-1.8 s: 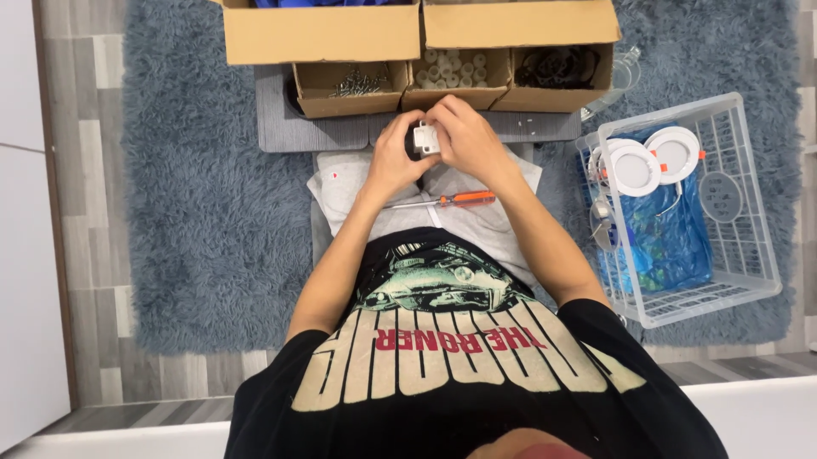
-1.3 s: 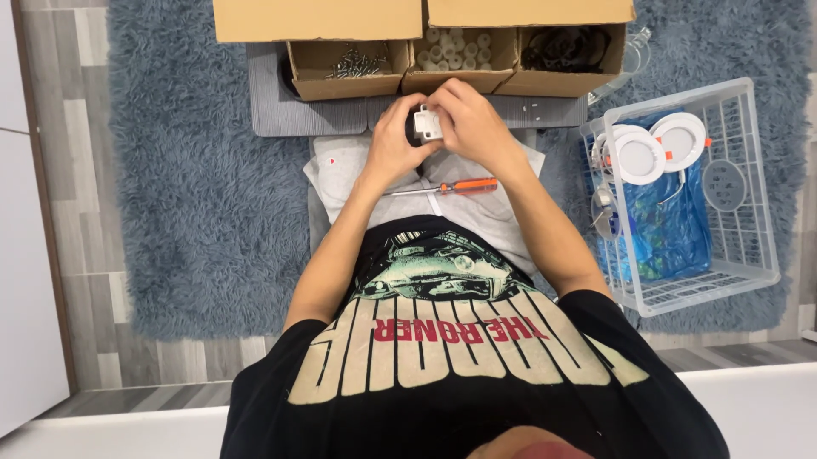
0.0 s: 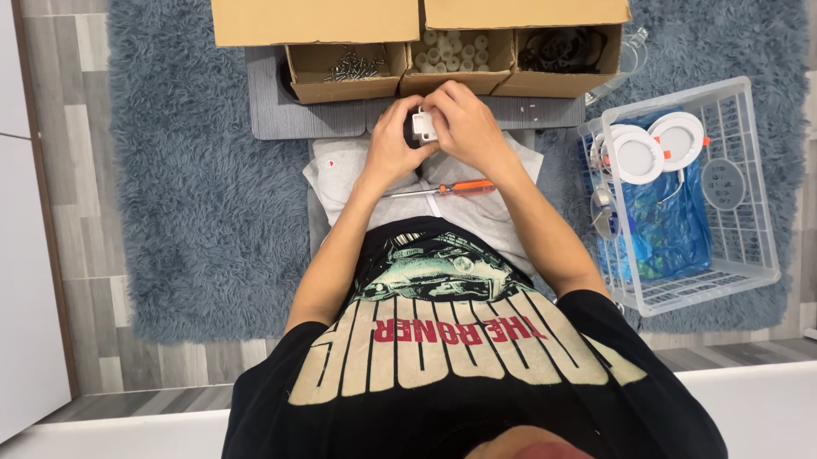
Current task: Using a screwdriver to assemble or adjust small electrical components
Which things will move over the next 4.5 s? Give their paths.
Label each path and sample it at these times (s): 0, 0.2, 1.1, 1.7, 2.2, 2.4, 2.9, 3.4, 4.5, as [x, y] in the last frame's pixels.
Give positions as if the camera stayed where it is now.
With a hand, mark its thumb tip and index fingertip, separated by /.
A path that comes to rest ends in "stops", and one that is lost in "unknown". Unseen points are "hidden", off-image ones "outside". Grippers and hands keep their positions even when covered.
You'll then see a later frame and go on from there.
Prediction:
right hand: [436, 111]/[429, 108] [437, 111]/[429, 107] [444, 115]/[436, 117] [449, 135]/[442, 130] [452, 133]/[443, 132] stops

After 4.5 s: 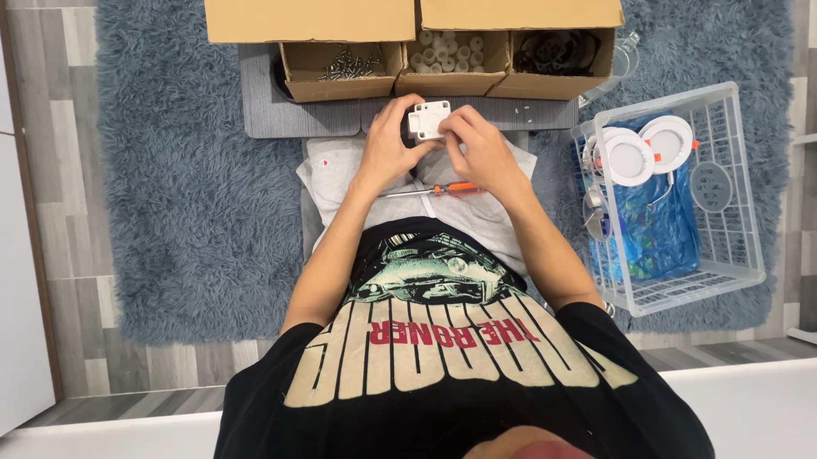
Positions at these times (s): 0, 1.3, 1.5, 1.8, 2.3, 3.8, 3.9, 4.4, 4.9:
right hand: [449, 131]/[441, 134] [450, 129]/[443, 133] [450, 129]/[443, 133] [450, 128]/[443, 132] [450, 130]/[443, 134] [447, 131]/[439, 133] [447, 131]/[439, 132] [448, 130]/[439, 132] [464, 121]/[456, 119]

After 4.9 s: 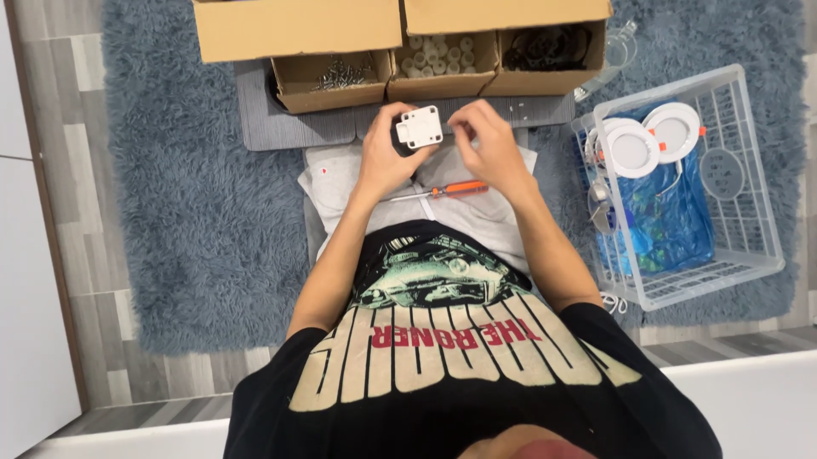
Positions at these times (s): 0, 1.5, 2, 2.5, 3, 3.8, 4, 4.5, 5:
white plastic housing: [420, 128] [423, 166] [422, 171] [417, 174] [421, 182] [428, 178] [426, 182] [431, 178] [434, 179]
left hand: [437, 151]/[411, 113] [420, 200]/[410, 149] [412, 201]/[409, 143] [409, 189]/[406, 144] [407, 184]/[416, 150] [428, 207]/[420, 152] [411, 181]/[417, 150] [429, 206]/[422, 158] [431, 206]/[421, 150]
right hand: [458, 125]/[450, 124] [421, 189]/[443, 135] [420, 193]/[445, 143] [422, 208]/[440, 152] [427, 199]/[430, 166] [432, 202]/[437, 154] [434, 204]/[436, 164] [442, 192]/[442, 151] [450, 186]/[445, 150]

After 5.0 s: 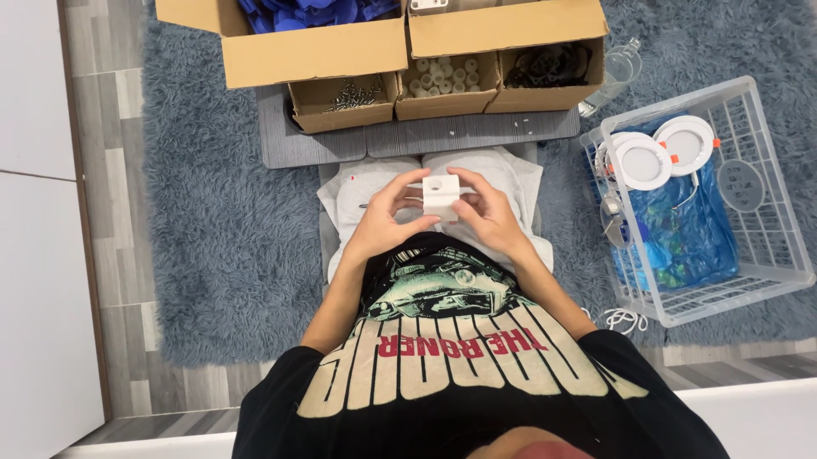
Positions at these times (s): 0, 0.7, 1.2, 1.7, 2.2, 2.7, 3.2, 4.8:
white plastic housing: [440, 196] [441, 193] [435, 194] [434, 190] [436, 188] [434, 189] [433, 188] [456, 73]
left hand: [437, 222]/[427, 169] [436, 220]/[427, 168] [427, 206]/[425, 168] [434, 213]/[428, 170] [435, 212]/[425, 163] [435, 216]/[426, 169] [433, 214]/[425, 170] [431, 210]/[425, 177]
right hand: [455, 203]/[451, 168] [451, 210]/[456, 162] [446, 217]/[453, 168] [448, 211]/[451, 166] [447, 205]/[450, 162] [446, 206]/[449, 158] [441, 210]/[446, 159] [469, 99]/[467, 44]

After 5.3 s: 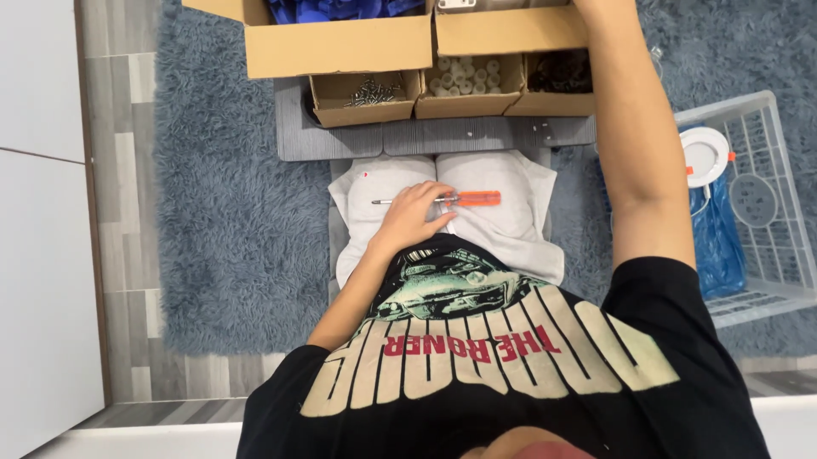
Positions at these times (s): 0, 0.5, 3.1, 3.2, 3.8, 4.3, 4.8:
white housing with blue cap: hidden hidden [565, 154] [519, 162] [433, 160] stops

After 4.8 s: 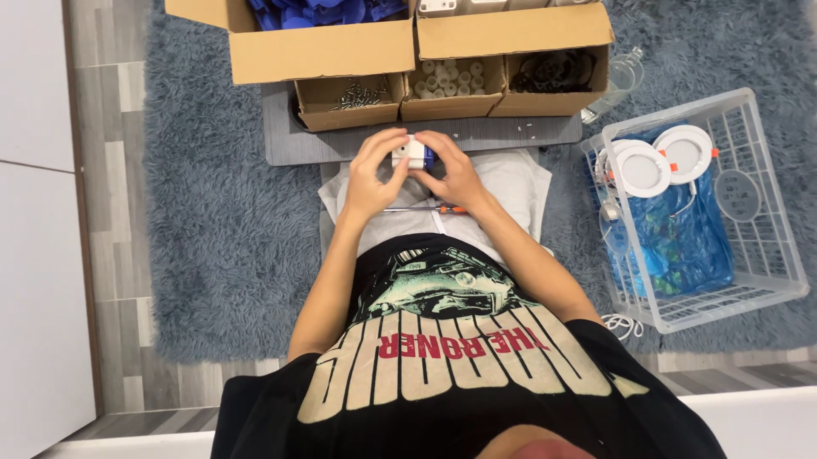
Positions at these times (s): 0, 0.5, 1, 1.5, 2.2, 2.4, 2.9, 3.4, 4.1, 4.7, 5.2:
orange-handled screwdriver: [439, 209] [439, 209] [439, 209] [439, 209] [439, 209] [439, 209] [439, 209] [439, 206] [519, 172] [512, 170] [510, 172]
left hand: [407, 156]/[409, 140] [418, 143]/[397, 150] [410, 149]/[408, 143] [420, 146]/[415, 140] [446, 110]/[438, 108] [464, 86]/[455, 78] [435, 163]/[434, 137] [433, 160]/[428, 136] stops
right hand: [408, 170]/[416, 134] [409, 169]/[415, 133] [409, 168]/[416, 132] [411, 168]/[418, 133] [412, 169]/[420, 134] [413, 171]/[420, 132] [423, 168]/[428, 135] [458, 219]/[452, 206] [561, 174]/[555, 167] [552, 171]/[546, 167] [551, 166]/[537, 167]

